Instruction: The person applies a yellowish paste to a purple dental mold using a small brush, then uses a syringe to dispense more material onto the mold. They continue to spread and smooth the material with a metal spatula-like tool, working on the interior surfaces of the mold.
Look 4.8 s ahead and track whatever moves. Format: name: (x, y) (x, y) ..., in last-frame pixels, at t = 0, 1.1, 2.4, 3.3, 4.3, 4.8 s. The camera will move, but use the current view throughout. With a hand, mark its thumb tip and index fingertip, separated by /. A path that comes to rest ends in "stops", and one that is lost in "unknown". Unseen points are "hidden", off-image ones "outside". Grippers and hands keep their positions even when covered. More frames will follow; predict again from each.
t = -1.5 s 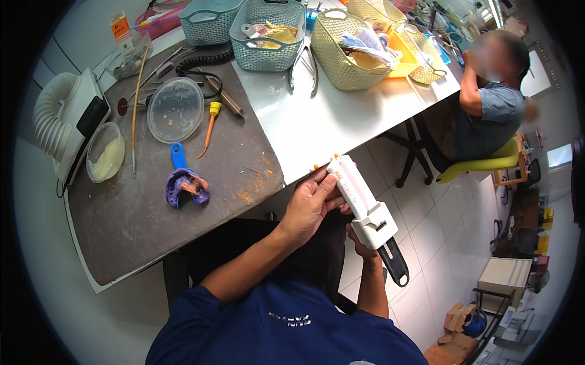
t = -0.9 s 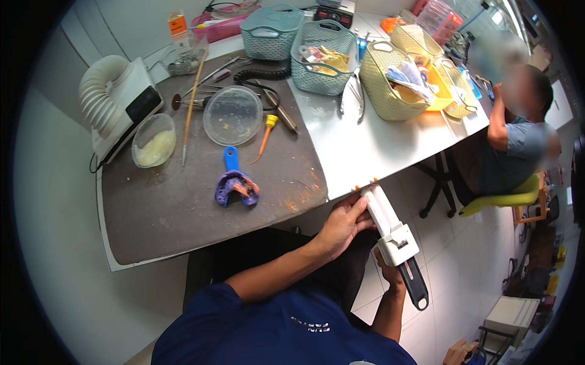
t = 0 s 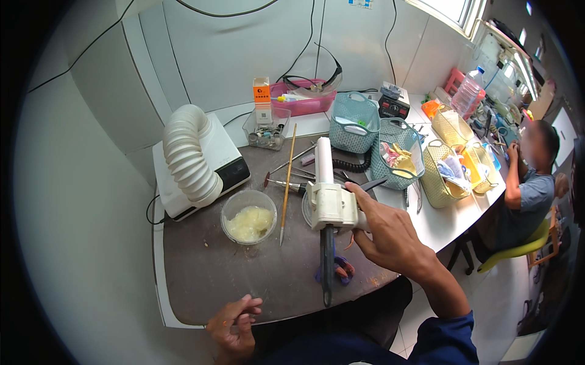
white dispensing gun with black plunger: (331, 206) (291, 204) stops
clear face shield with black frame: (311, 80) (311, 80) (311, 80) (339, 69) (313, 81) (313, 81)
teal basket of dental models: (398, 157) (398, 157) (398, 157) (398, 157) (388, 157) (437, 104)
left hand: (251, 313)/(250, 296) (235, 288)/(202, 273) (233, 304)/(211, 281) (232, 303)/(213, 283) (255, 343)/(221, 339) outside
right hand: (363, 230)/(355, 184) (378, 209)/(369, 185) (359, 116)/(362, 111) (370, 72)/(365, 76) (411, 172)/(406, 174) (462, 122)/(452, 115)

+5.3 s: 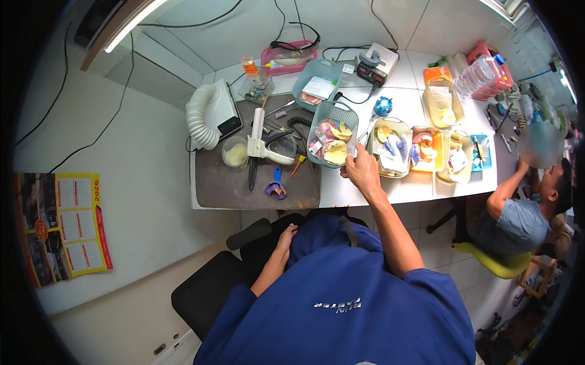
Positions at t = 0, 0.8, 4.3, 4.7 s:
gray-handled metal spatula knife: hidden hidden (532, 124) (519, 150)
left hand: (296, 222)/(303, 225) (350, 232)/(344, 233) (384, 223)/(377, 225) (486, 173)/(485, 164)
right hand: (354, 155)/(355, 148) (373, 243)/(372, 235) (541, 116)/(542, 110) (534, 137)/(535, 125)

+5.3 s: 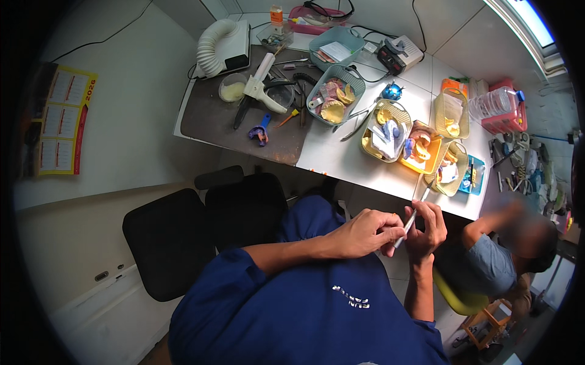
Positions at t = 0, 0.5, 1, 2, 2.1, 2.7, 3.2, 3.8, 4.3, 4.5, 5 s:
gray-handled metal spatula knife: (410, 222) (349, 275) (335, 265) (295, 234) (288, 229) (268, 222) (286, 240) (311, 213) (322, 202) (324, 202) (331, 206)
left hand: (401, 230)/(397, 238) (233, 189)/(228, 169) (216, 188)/(215, 169) (243, 193)/(249, 177) (246, 197)/(254, 182) (252, 210)/(252, 207) (252, 202)/(252, 201) (260, 159)/(244, 120) (269, 148)/(252, 115) (267, 142)/(252, 115) (269, 150)/(251, 121)
right hand: (412, 209)/(417, 203) (350, 273)/(342, 276) (288, 276)/(283, 284) (294, 229)/(297, 227) (287, 226)/(290, 225) (264, 217)/(263, 218) (282, 234)/(283, 236) (310, 218)/(315, 217) (321, 211)/(325, 206) (323, 211)/(327, 206) (331, 211)/(334, 209)

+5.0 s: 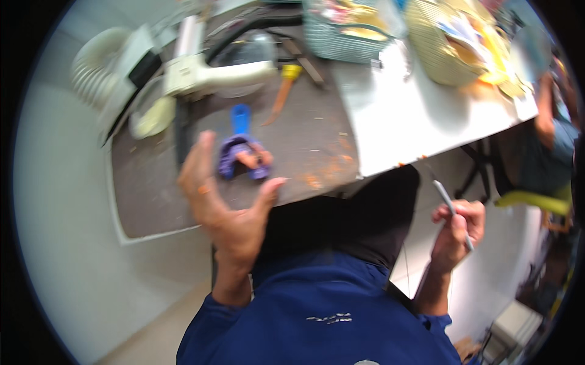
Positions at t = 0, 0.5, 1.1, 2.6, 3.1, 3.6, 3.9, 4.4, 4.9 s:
gray-handled metal spatula knife: (450, 206) (443, 205) (430, 197) (412, 199) (416, 199) (412, 202) (413, 201) (419, 193) (415, 195)
purple dental mold in blue tray: (244, 155) (244, 155) (244, 155) (244, 155) (225, 166) (253, 240) (334, 240) (341, 243) (350, 240)
left hand: (280, 181)/(205, 136) (351, 242)/(351, 214) (338, 203)/(338, 183) (276, 174)/(200, 131) (249, 181)/(171, 151) (281, 287)/(172, 199) (333, 283)/(307, 197) (341, 278)/(330, 208) (358, 272)/(343, 206)
right hand: (459, 213)/(458, 208) (451, 215)/(452, 208) (438, 199)/(436, 195) (414, 209)/(417, 200) (418, 205)/(420, 196) (414, 207)/(417, 202) (412, 208)/(415, 200) (421, 202)/(423, 194) (424, 200)/(421, 189)

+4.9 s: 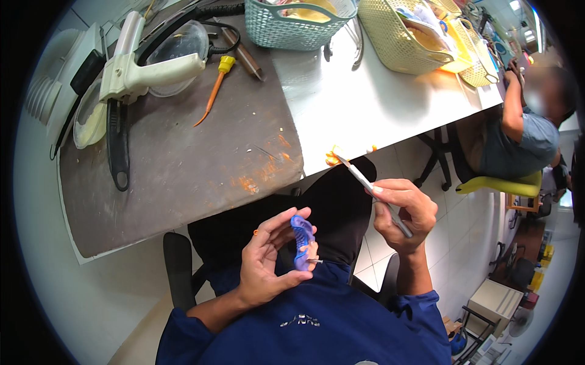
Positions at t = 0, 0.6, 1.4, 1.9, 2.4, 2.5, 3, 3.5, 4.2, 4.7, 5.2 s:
purple dental mold in blue tray: (303, 244) (312, 228) (308, 230) (309, 230) (308, 230) (308, 230) stops
left hand: (315, 277)/(294, 207) (326, 259)/(305, 196) (321, 259)/(301, 199) (321, 259)/(300, 200) unknown
right hand: (383, 197)/(380, 186) (373, 200)/(377, 194) (372, 199)/(375, 195) (378, 196)/(380, 188) (374, 197)/(375, 191) (373, 197)/(375, 192) (372, 201)/(374, 197) (373, 196)/(375, 191) stops

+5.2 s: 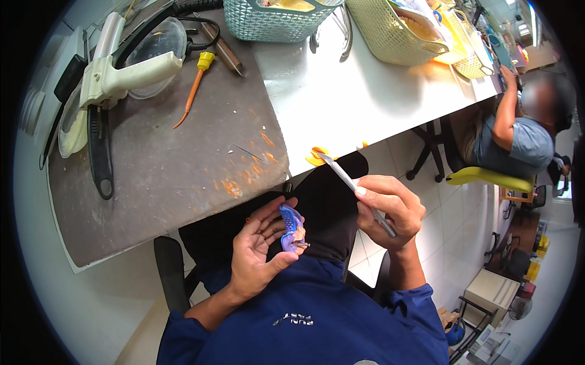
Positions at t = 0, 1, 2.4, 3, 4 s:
gray-handled metal spatula knife: (357, 191) (358, 193) (371, 173) (379, 174) (363, 187)
purple dental mold in blue tray: (292, 229) (292, 231) (288, 232) (286, 232) (280, 233)
left hand: (301, 256)/(280, 197) (300, 258)/(279, 199) (290, 263)/(275, 200) (287, 262)/(274, 201) (282, 263)/(269, 202)
right hand: (362, 196)/(364, 191) (361, 200)/(361, 196) (382, 172)/(375, 170) (394, 175)/(385, 173) (380, 183)/(371, 184)

